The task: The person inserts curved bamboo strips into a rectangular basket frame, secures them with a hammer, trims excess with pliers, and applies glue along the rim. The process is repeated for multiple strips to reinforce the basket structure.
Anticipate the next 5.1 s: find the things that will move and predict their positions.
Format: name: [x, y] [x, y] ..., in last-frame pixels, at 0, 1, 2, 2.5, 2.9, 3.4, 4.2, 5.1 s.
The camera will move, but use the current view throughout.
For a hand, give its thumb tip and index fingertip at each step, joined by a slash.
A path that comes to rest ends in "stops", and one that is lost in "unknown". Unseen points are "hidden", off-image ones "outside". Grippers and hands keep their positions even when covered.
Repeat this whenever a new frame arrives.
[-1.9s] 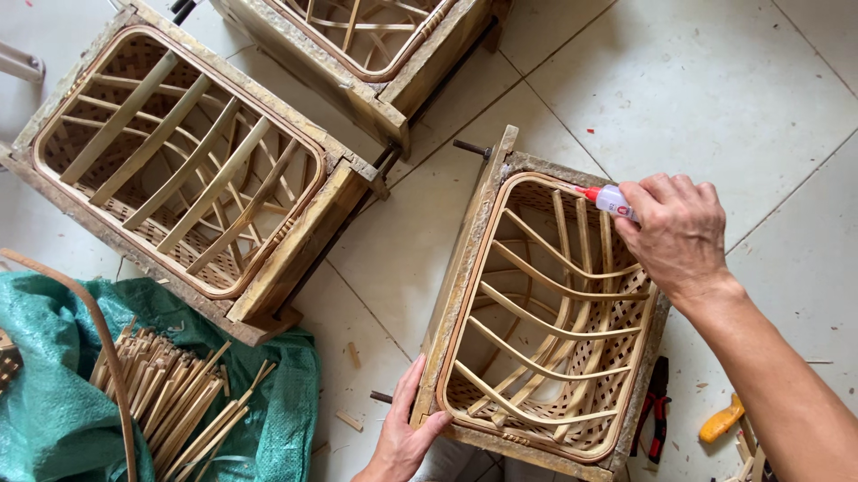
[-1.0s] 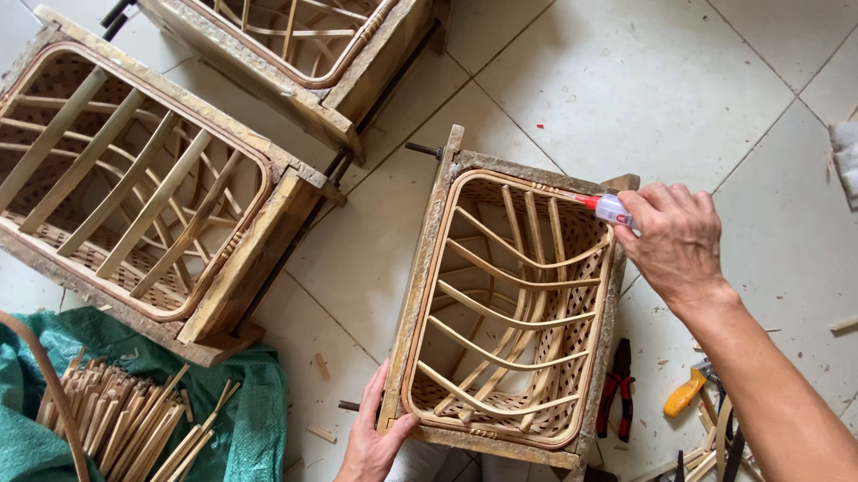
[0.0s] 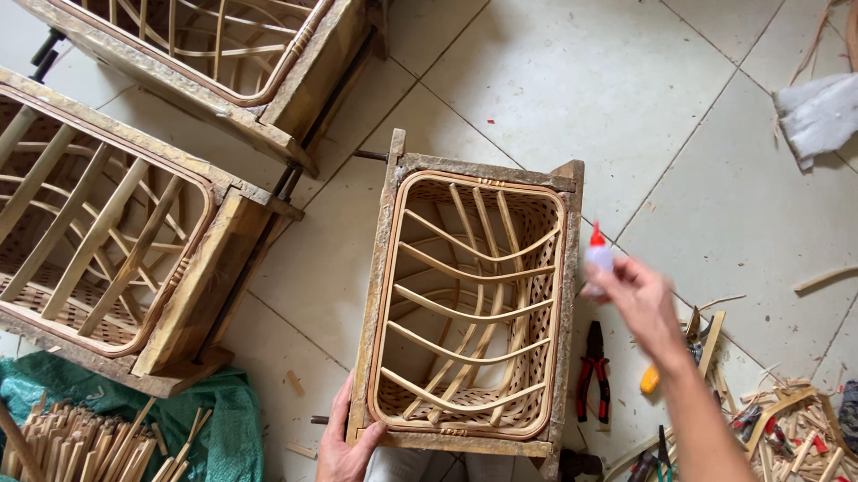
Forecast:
small glue bottle with red nozzle: [598, 260] [570, 316] [565, 373] [561, 417] [558, 459] [590, 450] [591, 413] [553, 439]
wooden mold holding a woven bamboo basket: [469, 304] [464, 293] [466, 293] [465, 290] stops
right hand: [591, 272]/[595, 266] [574, 310]/[562, 315] [570, 372]/[558, 374] [565, 414]/[553, 416] [564, 454]/[549, 459] [588, 474]/[598, 434] [609, 424]/[600, 396] [564, 461]/[560, 422]

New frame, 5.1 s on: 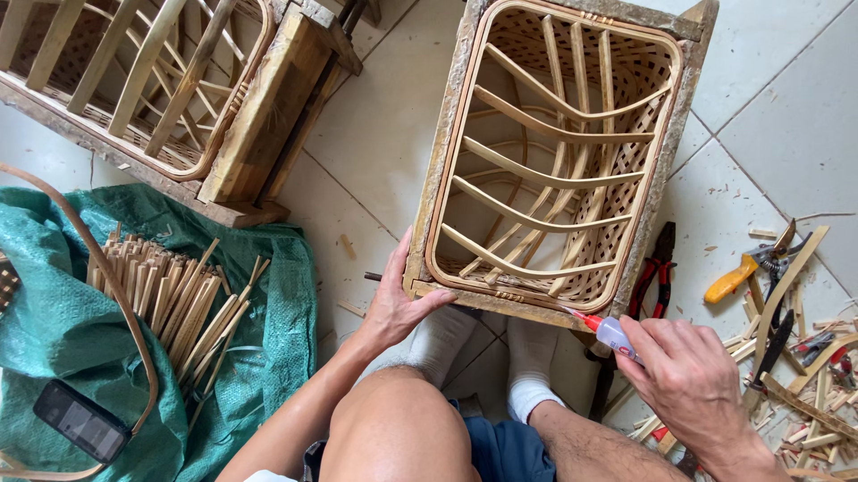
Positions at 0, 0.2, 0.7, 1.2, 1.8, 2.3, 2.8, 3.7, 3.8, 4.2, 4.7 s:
small glue bottle with red nozzle: [615, 336] [620, 340] [589, 332] [569, 328] [537, 319] [524, 297] [452, 223] [463, 170] [460, 172] [468, 111] [474, 79]
left hand: [452, 296]/[413, 226] [453, 297]/[411, 225] [443, 298]/[406, 224] [434, 301]/[408, 227] [429, 304]/[413, 228] [427, 298]/[415, 229] [423, 290]/[410, 231] [423, 293]/[413, 235] [424, 293]/[413, 234] [421, 291]/[410, 231] [420, 287]/[409, 228]
right hand: [621, 359]/[628, 320] [620, 360]/[631, 323] [588, 350]/[597, 314] [571, 346]/[572, 307] [538, 337]/[542, 298] [533, 313]/[526, 269] [477, 218]/[438, 200] [488, 158]/[450, 148] [485, 161]/[449, 149] [488, 94]/[458, 86] [500, 62]/[469, 51]

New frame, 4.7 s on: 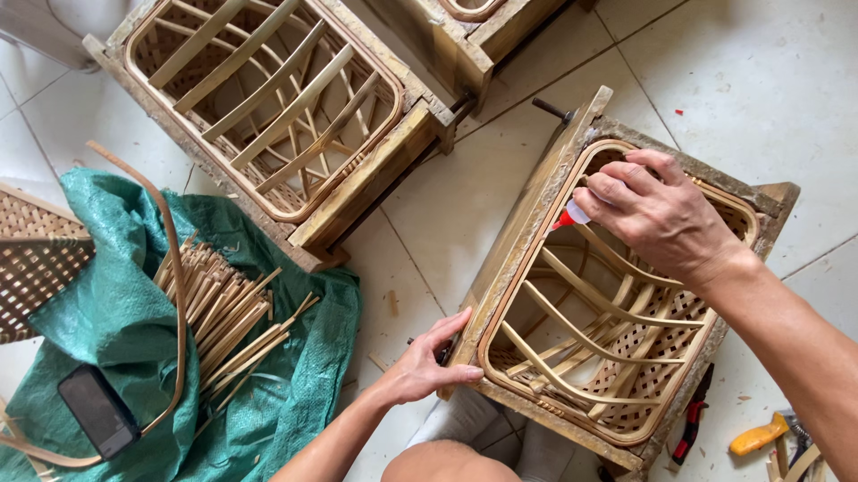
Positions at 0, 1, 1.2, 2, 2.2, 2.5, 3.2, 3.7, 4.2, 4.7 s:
small glue bottle with red nozzle: [579, 210] [721, 206] [711, 218] [755, 221] [758, 227] [775, 242] [704, 376] [695, 361] [735, 391] [731, 386]
wooden mold holding a woven bamboo basket: [617, 292] [606, 301] [599, 303] [598, 308] [591, 306] [584, 305] [542, 298] [542, 302] [561, 302] [620, 237]
left hand: [478, 377]/[471, 311] [476, 374]/[468, 309] [476, 375]/[469, 308] [472, 376]/[467, 313] [470, 374]/[466, 308] [464, 370]/[459, 309] [425, 357]/[421, 320] [437, 384]/[427, 332] [462, 375]/[456, 326] [477, 306]/[475, 246]
right hand: [607, 203]/[581, 188] [705, 225]/[733, 196] [705, 237]/[732, 206] [759, 240]/[777, 212] [764, 242]/[784, 221] [785, 258]/[802, 239] [725, 381]/[690, 365] [715, 360]/[685, 362] [731, 391]/[733, 390] [708, 393]/[754, 408]

